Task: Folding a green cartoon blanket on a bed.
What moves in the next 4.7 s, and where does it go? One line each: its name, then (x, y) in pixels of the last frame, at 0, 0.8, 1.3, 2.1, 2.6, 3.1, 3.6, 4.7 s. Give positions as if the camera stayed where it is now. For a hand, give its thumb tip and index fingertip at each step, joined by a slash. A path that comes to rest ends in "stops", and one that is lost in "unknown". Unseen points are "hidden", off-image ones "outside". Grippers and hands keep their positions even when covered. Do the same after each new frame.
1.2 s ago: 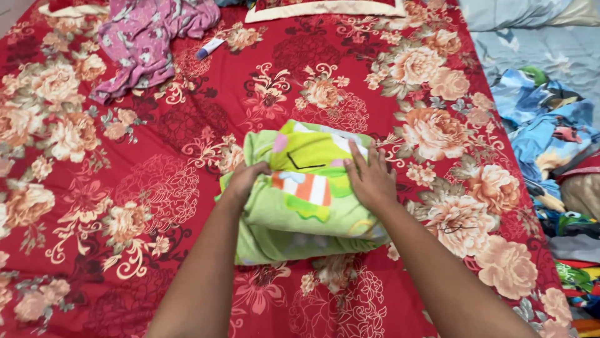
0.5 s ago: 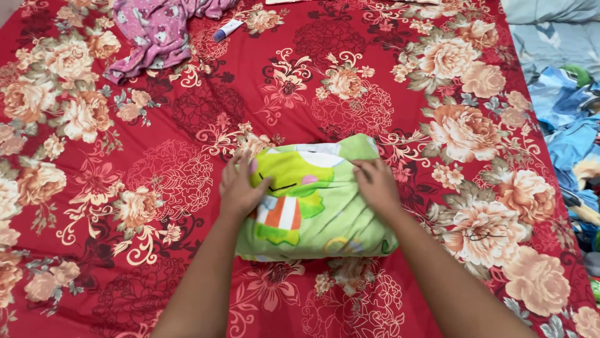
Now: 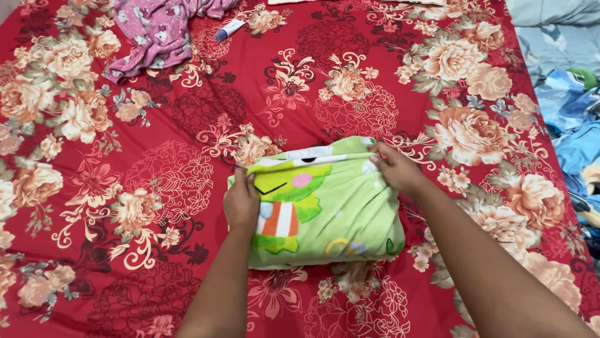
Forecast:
green cartoon frog blanket: (317, 204) (320, 210) (305, 209) (294, 212) (301, 211) (302, 214) (310, 221) (302, 222)
left hand: (251, 175)/(247, 174) (251, 170)/(244, 172) (376, 166)/(371, 157) (348, 151)/(343, 151) (363, 165)/(357, 158) (346, 167)/(351, 155) (355, 173)/(348, 174) (269, 191)/(253, 174)
right hand: (370, 157)/(371, 158) (362, 157)/(362, 164) (391, 192)/(387, 187) (380, 210)/(382, 211) (375, 179)/(375, 175) (379, 191)/(376, 190) (385, 165)/(389, 161) (328, 189)/(338, 166)

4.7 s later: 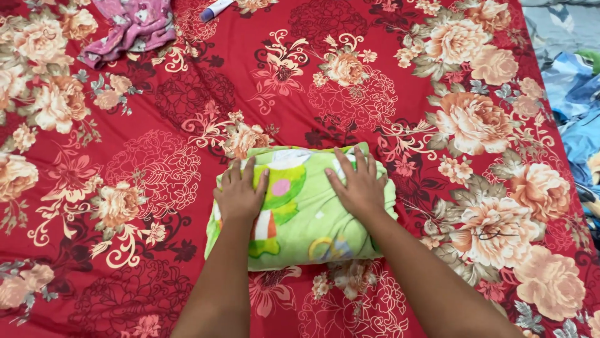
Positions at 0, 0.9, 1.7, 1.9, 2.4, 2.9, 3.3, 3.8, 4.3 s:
green cartoon frog blanket: (300, 207) (314, 206) (455, 146) (458, 135) (344, 159) (334, 174) (320, 181) (325, 190) (316, 190)
left hand: (266, 175)/(250, 157) (249, 177)/(244, 194) (365, 139)/(377, 142) (375, 130)/(395, 128) (268, 140)/(299, 148) (275, 164)/(253, 144) (250, 162)/(239, 157) (242, 159)/(250, 168) (267, 161)/(252, 143)
right hand: (327, 173)/(338, 149) (380, 179)/(367, 189) (531, 109)/(525, 81) (487, 118)/(529, 70) (275, 168)/(302, 115) (303, 160)/(306, 139) (366, 158)/(378, 138) (382, 179)/(381, 176) (355, 149)/(365, 121)

